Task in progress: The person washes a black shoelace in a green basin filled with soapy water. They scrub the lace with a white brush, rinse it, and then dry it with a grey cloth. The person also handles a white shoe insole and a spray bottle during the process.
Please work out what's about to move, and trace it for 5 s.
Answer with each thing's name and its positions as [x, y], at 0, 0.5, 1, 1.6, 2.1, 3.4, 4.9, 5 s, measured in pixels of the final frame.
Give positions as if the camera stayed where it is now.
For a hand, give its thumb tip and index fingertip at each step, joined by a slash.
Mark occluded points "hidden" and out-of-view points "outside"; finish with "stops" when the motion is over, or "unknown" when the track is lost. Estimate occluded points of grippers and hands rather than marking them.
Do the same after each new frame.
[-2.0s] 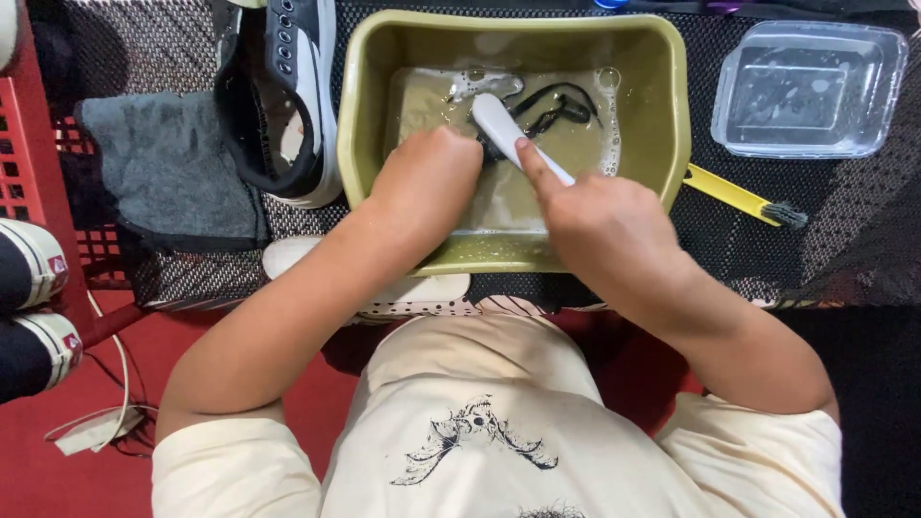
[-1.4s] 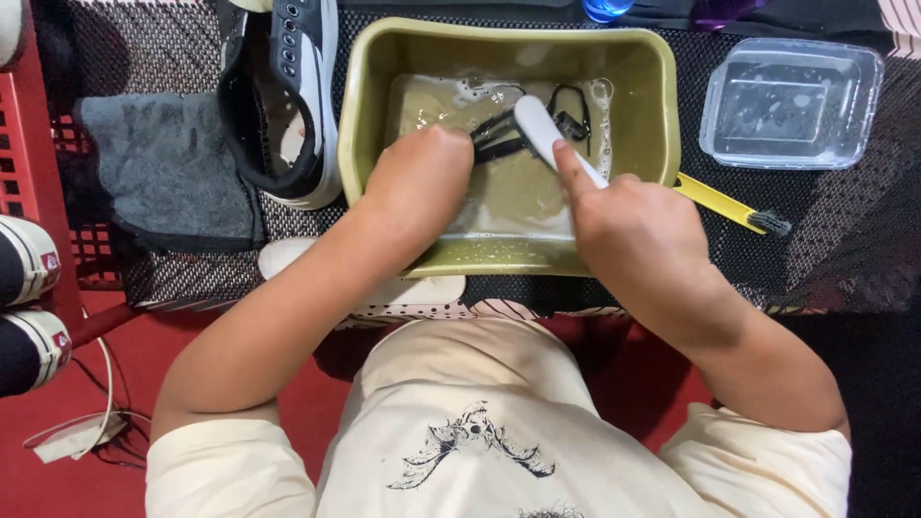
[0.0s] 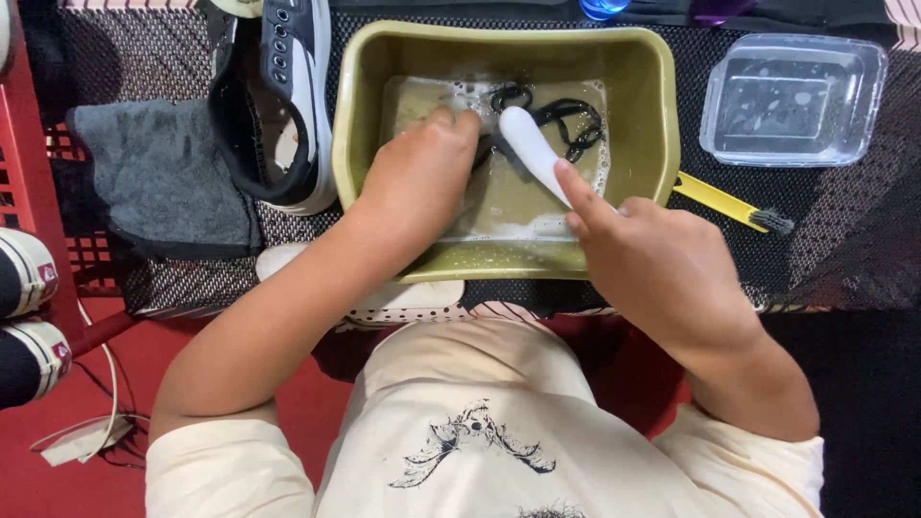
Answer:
white scrub brush: [550, 167] [615, 181] [636, 189] [626, 207] [674, 213] [761, 165] stops
black shoelace: [547, 121] [545, 122] [546, 126] [526, 135] [523, 140] [517, 169] [427, 128] [504, 200]
left hand: [438, 160]/[459, 145] [488, 148]/[508, 135] [511, 174]/[514, 177] [463, 170]/[483, 168] [449, 171]/[481, 159] [521, 156]/[529, 156] [498, 217]/[520, 168] [482, 205]/[498, 197]
right hand: [582, 224]/[564, 173] [651, 225]/[634, 183] [665, 231]/[654, 192] [653, 241]/[642, 209] [700, 252]/[685, 196] [508, 206]/[492, 208] [538, 198]/[552, 191] [551, 189]/[566, 187]

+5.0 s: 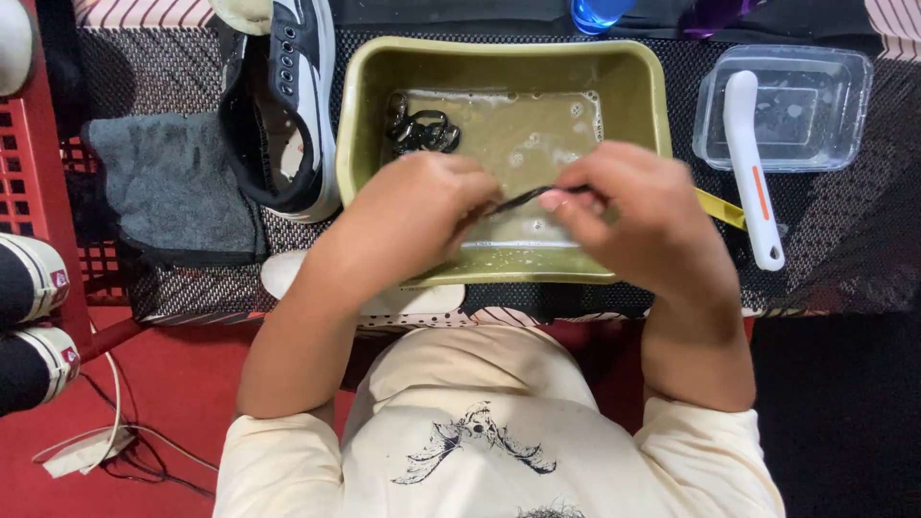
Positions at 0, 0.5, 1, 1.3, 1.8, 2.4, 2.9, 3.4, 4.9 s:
black shoelace: [504, 204] [497, 163] [492, 168] [510, 151] [513, 184] [509, 177] [509, 176] [525, 159] [442, 149]
left hand: [483, 210]/[498, 202] [428, 147]/[437, 145] [476, 135]/[479, 128] [480, 124]/[481, 115] [505, 173]/[506, 146] [415, 129]/[429, 134] [423, 129]/[434, 121] [487, 167]/[492, 174] [548, 175]/[564, 180]
right hand: [549, 194]/[563, 192] [549, 210]/[532, 201] [578, 206]/[542, 205] [561, 202]/[551, 203] [518, 197]/[527, 199] [542, 193]/[540, 192] [541, 189]/[530, 178] [526, 191]/[524, 179] [547, 172]/[535, 165]

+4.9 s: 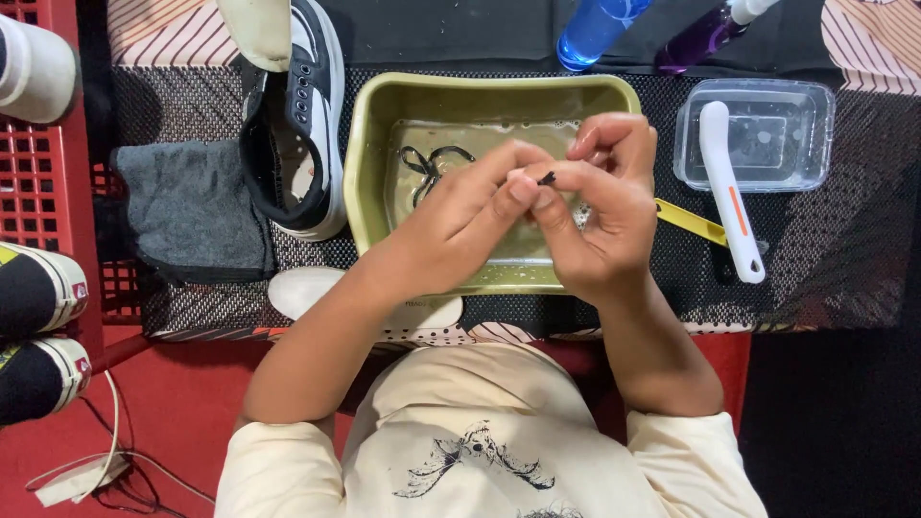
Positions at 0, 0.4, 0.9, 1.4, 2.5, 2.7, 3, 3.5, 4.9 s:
black shoelace: [439, 165] [552, 179] [576, 192] [546, 183] [516, 204] [518, 179] [513, 201] [507, 185] [524, 195]
left hand: [529, 184]/[548, 193] [536, 187]/[518, 206] [516, 175]/[491, 188] [518, 182]/[494, 190] [494, 202]/[465, 210] [502, 220]/[473, 229] [500, 187]/[466, 194] [497, 148]/[499, 137] [528, 187]/[537, 173]
right hand: [532, 186]/[522, 181] [635, 147]/[611, 150] [712, 151]/[700, 164] [565, 189]/[551, 203] [540, 221]/[540, 217] [527, 235]/[525, 231] [534, 221]/[535, 224] [521, 222]/[517, 228] [528, 189]/[531, 202]

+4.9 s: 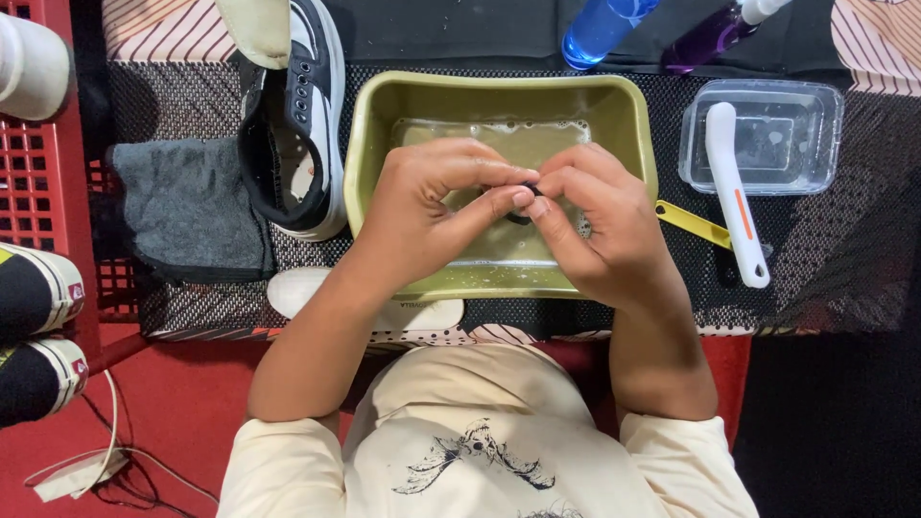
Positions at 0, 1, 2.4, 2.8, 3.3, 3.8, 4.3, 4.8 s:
black shoelace: [525, 201] [515, 192] [490, 203] [490, 204] [505, 208] [503, 201] [509, 186] [517, 169]
grey cloth: [191, 209] [191, 209] [226, 211] [159, 297] [358, 203] [477, 135] [468, 148] [505, 172]
left hand: [529, 195]/[539, 180] [443, 218]/[497, 178] [193, 202]/[175, 194] [134, 342]/[114, 346] [315, 299]/[302, 225] [428, 212]/[438, 143] [422, 209]/[435, 150] [485, 222]/[498, 142]
right hand: [529, 195]/[532, 208] [558, 187]/[548, 197] [553, 193]/[551, 210] [566, 186]/[557, 202] [593, 181]/[580, 186] [503, 204]/[504, 190] [507, 214]/[535, 204] [505, 193]/[543, 175]

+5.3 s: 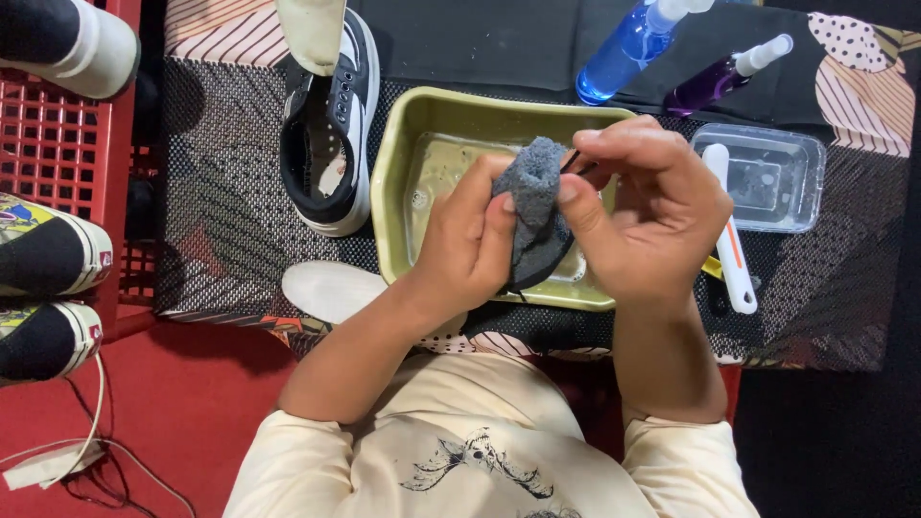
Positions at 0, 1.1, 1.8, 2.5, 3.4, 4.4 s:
grey cloth: [535, 204] [585, 180] [575, 196] [556, 192] [560, 199] [582, 202]
left hand: [509, 200]/[531, 191] [576, 168]/[579, 177] [553, 189]/[592, 158] [539, 193]/[566, 171] [551, 199]/[569, 184] [580, 202]/[558, 207]
right hand: [561, 176]/[591, 138] [602, 137]/[616, 142] [628, 174]/[611, 157] [591, 161]/[580, 162] [588, 184]/[592, 184] [626, 174]/[603, 201]

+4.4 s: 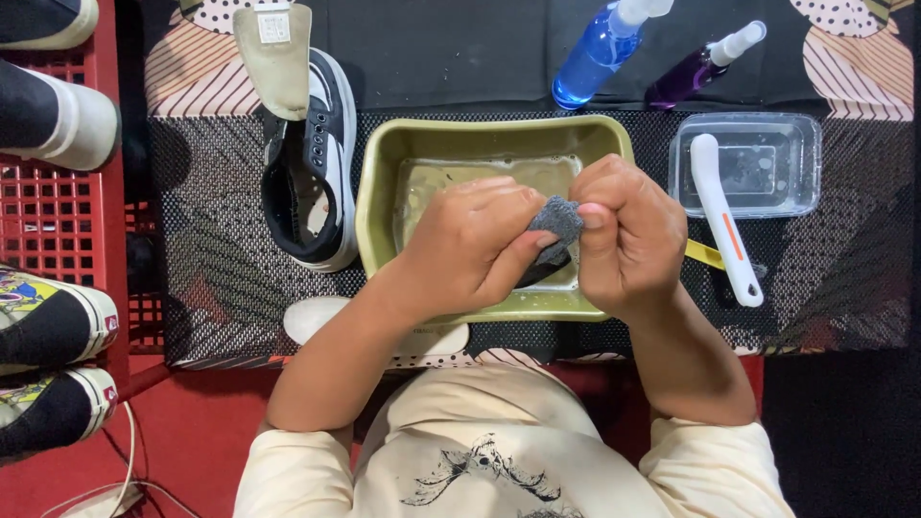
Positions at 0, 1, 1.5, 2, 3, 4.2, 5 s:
black shoelace: hidden [633, 206] [713, 178] [682, 216] [607, 256] [676, 295] [577, 278]
grey cloth: [553, 230] [559, 244] [536, 238] [534, 231] [537, 262] [521, 247] [535, 266]
left hand: [549, 233]/[532, 235] [547, 249]/[556, 220] [524, 246]/[500, 247] [523, 236]/[489, 241] [523, 266]/[487, 261] [511, 252]/[467, 251] [522, 270]/[484, 264]
right hand: [592, 200]/[577, 223] [615, 206]/[531, 192] [908, 90]/[881, 114] outside [660, 247]/[660, 288] [887, 331]/[866, 340] [594, 282]/[630, 301]

